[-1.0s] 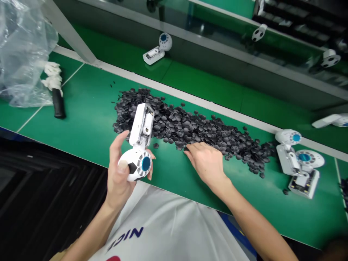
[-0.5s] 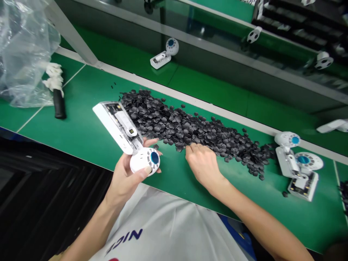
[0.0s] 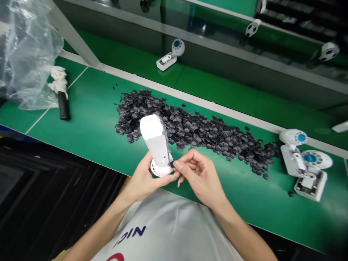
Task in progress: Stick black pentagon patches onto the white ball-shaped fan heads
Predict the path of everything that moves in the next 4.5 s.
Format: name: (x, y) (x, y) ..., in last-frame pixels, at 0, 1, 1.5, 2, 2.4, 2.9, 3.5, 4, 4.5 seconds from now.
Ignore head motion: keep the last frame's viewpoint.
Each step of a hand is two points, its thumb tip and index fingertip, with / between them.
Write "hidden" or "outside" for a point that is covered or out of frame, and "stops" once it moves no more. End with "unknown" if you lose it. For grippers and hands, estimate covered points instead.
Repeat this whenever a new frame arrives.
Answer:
white handheld fan with ball-shaped head: (158, 147) (150, 152) (138, 184) (113, 162) (105, 156) (117, 160) (161, 206) (173, 204) (179, 200)
black pentagon patch: hidden hidden hidden hidden hidden hidden (171, 173) (181, 170) (176, 165)
left hand: (177, 175)/(169, 156) (173, 165)/(167, 160) (171, 181)/(165, 170) (148, 172)/(148, 165) (125, 172)/(130, 160) (143, 175)/(142, 163) (173, 176)/(169, 164) (182, 168)/(181, 159) (185, 164)/(183, 156)
right hand: (171, 163)/(177, 168) (175, 171)/(168, 168) (156, 190)/(155, 158) (154, 161)/(153, 151) (159, 148)/(159, 150) (140, 146)/(142, 148) (170, 173)/(173, 175) (182, 170)/(184, 176) (177, 164)/(180, 170)

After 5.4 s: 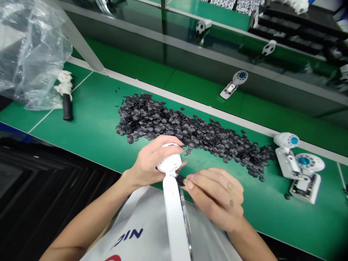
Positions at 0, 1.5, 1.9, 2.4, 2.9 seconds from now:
white handheld fan with ball-shaped head: (174, 199) (185, 196) (186, 198) (186, 202) (188, 196)
black pentagon patch: (181, 180) (189, 164) (190, 165) (192, 162) (194, 160)
left hand: (185, 163)/(183, 154) (196, 165)/(195, 157) (194, 163)/(195, 159) (199, 165)/(196, 164) (203, 163)/(201, 158)
right hand: (189, 180)/(184, 190) (186, 164)/(190, 167) (185, 165)/(192, 170) (185, 171)/(203, 170) (185, 159)/(201, 162)

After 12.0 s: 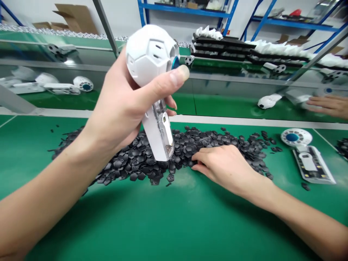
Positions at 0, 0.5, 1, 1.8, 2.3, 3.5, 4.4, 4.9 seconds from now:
white handheld fan with ball-shaped head: (156, 94) (165, 106) (190, 138) (199, 140) (197, 142) (188, 135) (186, 135) (184, 135)
black pentagon patch: hidden (192, 173) (218, 128) (211, 141) hidden (194, 136) (191, 133) (191, 134)
left hand: (188, 75)/(170, 70) (193, 91)/(174, 72) (207, 115)/(195, 109) (222, 141)/(205, 122) (220, 150)/(213, 130) (210, 134)/(198, 118) (208, 135)/(194, 117) (208, 134)/(194, 117)
right hand: (198, 164)/(198, 165) (209, 176)/(195, 176) (217, 131)/(220, 134) (206, 154)/(214, 153) (205, 176)/(186, 116) (204, 162)/(206, 160) (200, 154)/(196, 156) (224, 157)/(207, 161)

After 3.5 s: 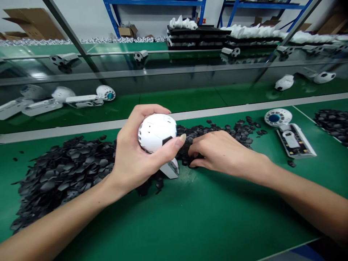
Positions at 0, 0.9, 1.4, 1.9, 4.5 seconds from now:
black pentagon patch: hidden hidden (185, 150) (192, 168) hidden
right hand: (193, 161)/(194, 159) (183, 156)/(180, 158) (203, 157)/(185, 166) (211, 185)/(200, 195) (169, 187)/(194, 175)

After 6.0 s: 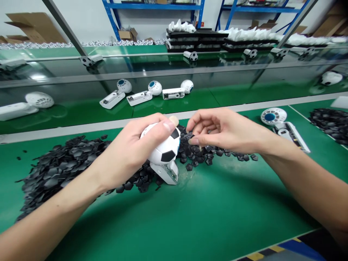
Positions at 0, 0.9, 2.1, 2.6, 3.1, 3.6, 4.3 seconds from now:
white handheld fan with ball-shaped head: (162, 151) (157, 155) (162, 104) (154, 104) (166, 110) (167, 105) (143, 84)
black pentagon patch: (168, 156) (161, 159) hidden hidden hidden hidden hidden
black pentagon patch: (175, 133) (168, 136) hidden hidden hidden hidden hidden
black pentagon patch: hidden hidden (179, 127) (175, 133) (171, 140) (167, 147) hidden
left hand: (179, 118)/(175, 141) (172, 134)/(156, 158) (161, 119)/(170, 117) (177, 133)/(169, 123) (184, 135)/(176, 133) (185, 137)/(176, 126) (150, 90)/(151, 90)
right hand: (189, 143)/(189, 136) (185, 136)/(190, 138) (172, 138)/(188, 134) (172, 141)/(172, 147) (167, 170)/(163, 119) (174, 161)/(160, 130) (187, 166)/(187, 169)

